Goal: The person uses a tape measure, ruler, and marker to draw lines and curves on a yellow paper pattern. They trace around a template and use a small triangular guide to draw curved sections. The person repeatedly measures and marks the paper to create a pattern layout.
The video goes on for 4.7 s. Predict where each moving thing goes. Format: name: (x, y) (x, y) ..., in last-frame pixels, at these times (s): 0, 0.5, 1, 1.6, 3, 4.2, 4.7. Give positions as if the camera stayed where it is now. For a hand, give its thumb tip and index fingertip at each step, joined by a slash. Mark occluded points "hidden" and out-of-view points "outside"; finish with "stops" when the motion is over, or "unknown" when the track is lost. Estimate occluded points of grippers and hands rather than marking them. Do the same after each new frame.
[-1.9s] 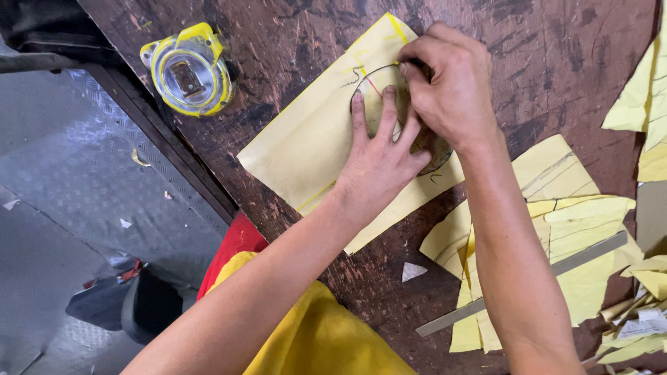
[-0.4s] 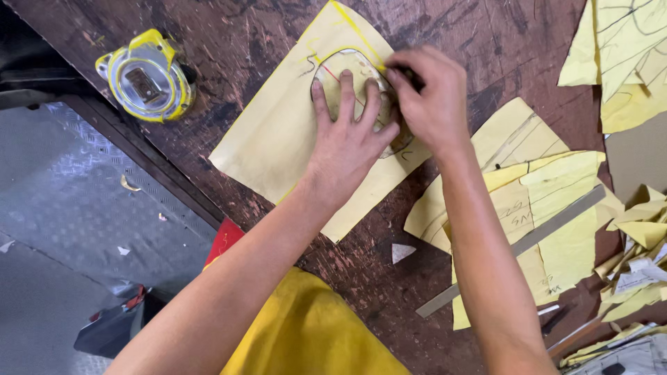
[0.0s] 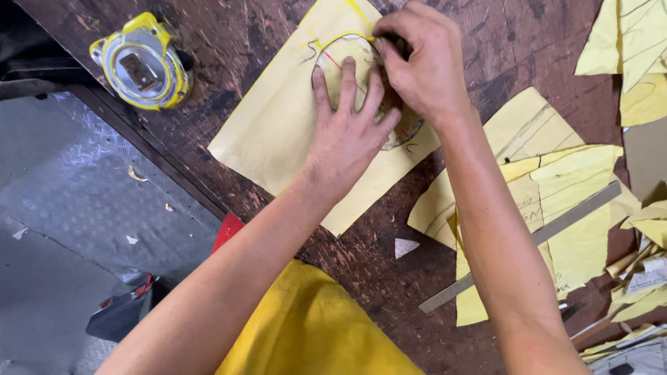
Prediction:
yellow paper pattern sheet: (325, 112) (325, 112) (325, 112) (322, 117) (317, 119) (333, 136) (368, 142)
oval template with red cross lines: (368, 92) (368, 92) (368, 92) (366, 92) (348, 91) (348, 102) (369, 111)
small yellow marking chalk: (373, 40) (410, 84) (420, 107) (429, 121) (395, 144) (406, 134) (396, 131)
left hand: (374, 137)/(385, 107) (369, 138)/(398, 93) (370, 139)/(404, 102) (369, 139)/(413, 116) (360, 135)/(408, 112) (361, 133)/(399, 121) (361, 131)/(394, 126)
right hand: (385, 45)/(381, 30) (420, 89)/(418, 81) (428, 114)/(427, 105) (434, 126)/(436, 120) (388, 156)/(403, 144) (406, 147)/(412, 135) (398, 137)/(402, 131)

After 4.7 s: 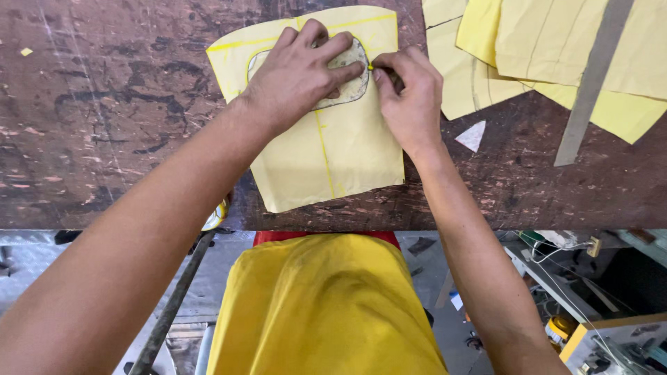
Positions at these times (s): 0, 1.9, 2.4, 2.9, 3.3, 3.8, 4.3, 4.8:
small yellow marking chalk: (371, 68) (357, 97) (366, 103) (336, 94) (331, 82) (348, 97) (349, 95) (326, 107)
left hand: (335, 92)/(366, 63) (354, 76)/(368, 60) (352, 74)/(367, 55) unknown
right hand: (379, 72)/(378, 62) (360, 104)/(359, 99) (362, 108)/(364, 99) (323, 104)/(343, 89) (315, 100)/(337, 84) (348, 102)/(354, 97) (350, 100)/(354, 97) (321, 116)/(324, 115)

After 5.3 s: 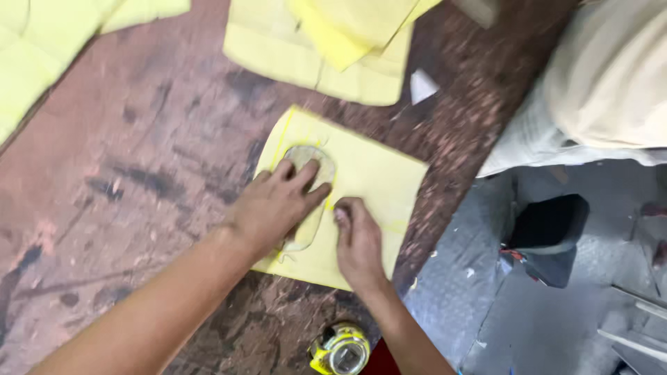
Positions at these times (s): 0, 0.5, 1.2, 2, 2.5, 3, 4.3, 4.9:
small yellow marking chalk: (336, 209) (336, 205) (339, 180) (321, 216) (307, 218) (289, 215) (297, 214) (309, 212)
left hand: (304, 205)/(346, 165) (294, 223)/(333, 178) (296, 200)/(340, 162) (296, 193)/(336, 153) (298, 190)/(335, 150) unknown
right hand: (342, 191)/(343, 181) (336, 214)/(335, 206) (342, 186)/(343, 182) (323, 221)/(323, 219) (312, 222)/(311, 218) (296, 217)/(293, 213) (302, 214)/(301, 210) (315, 215)/(313, 210)

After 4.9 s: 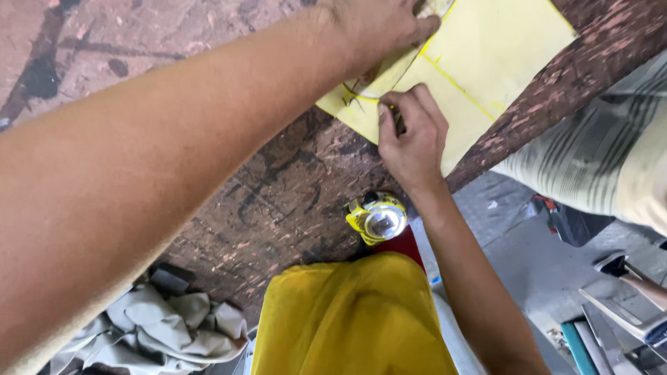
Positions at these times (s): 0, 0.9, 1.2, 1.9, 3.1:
yellow paper pattern sheet: (443, 54) (443, 54) (443, 54) (443, 54) (391, 111)
small yellow marking chalk: (379, 102) (419, 64) (401, 89) (486, 69) (418, 14)
left hand: (367, 68)/(427, 21) (354, 82)/(431, 31) (359, 80)/(426, 29) (373, 64)/(436, 16) (381, 166)/(366, 136)
right hand: (385, 108)/(386, 101) (421, 73)/(425, 66) (403, 93)/(405, 90) (483, 78)/(490, 67) (420, 29)/outside

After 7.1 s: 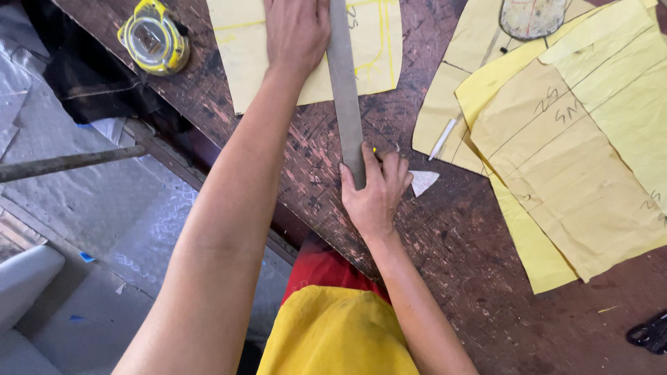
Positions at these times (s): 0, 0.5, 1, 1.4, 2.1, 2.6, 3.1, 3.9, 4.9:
small yellow marking chalk: (374, 150) (372, 144) (345, 55) (344, 49) outside (353, 78) (357, 62) outside hidden
long grey metal ruler: (342, 68) (344, 62) (340, 59) (344, 53) (348, 45) (354, 44) (355, 55) (357, 48) (296, 2)
right hand: (342, 169)/(365, 145) (341, 161)/(363, 140) (354, 59)/(355, 50) (353, 60)/(352, 48) outside (362, 88)/(359, 80) (366, 64)/(367, 55) outside (311, 133)/(339, 114)

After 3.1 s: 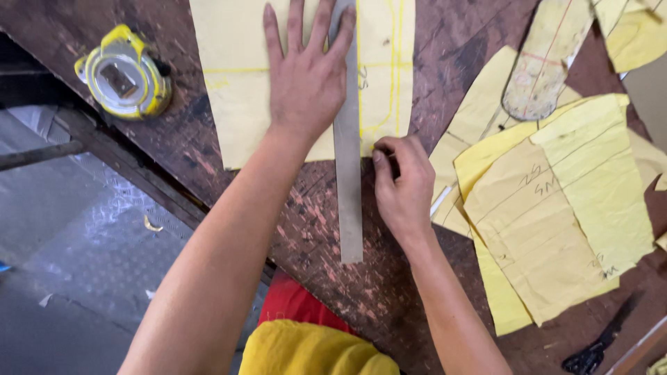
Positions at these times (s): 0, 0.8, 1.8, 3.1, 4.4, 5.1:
yellow paper pattern sheet: (307, 69) (307, 69) (307, 69) (307, 69) (307, 69) (336, 101)
small yellow marking chalk: (373, 149) (363, 61) hidden hidden (399, 179) (387, 169)
long grey metal ruler: (347, 115) (350, 109) (296, 65) (567, 180) stops
small white triangular guide: (413, 237) (413, 237) (413, 237) (464, 238) (381, 173) (381, 173)
left hand: (338, 62)/(348, 11) (341, 49)/outside (259, 23)/outside (358, 226)/(384, 209) (377, 175)/(390, 156) (372, 183)/(389, 166)
right hand: (382, 152)/(384, 145) (371, 79)/(367, 71) (317, 208)/(346, 188) (449, 234)/(475, 229) (390, 173)/(394, 169) (386, 175)/(392, 168)

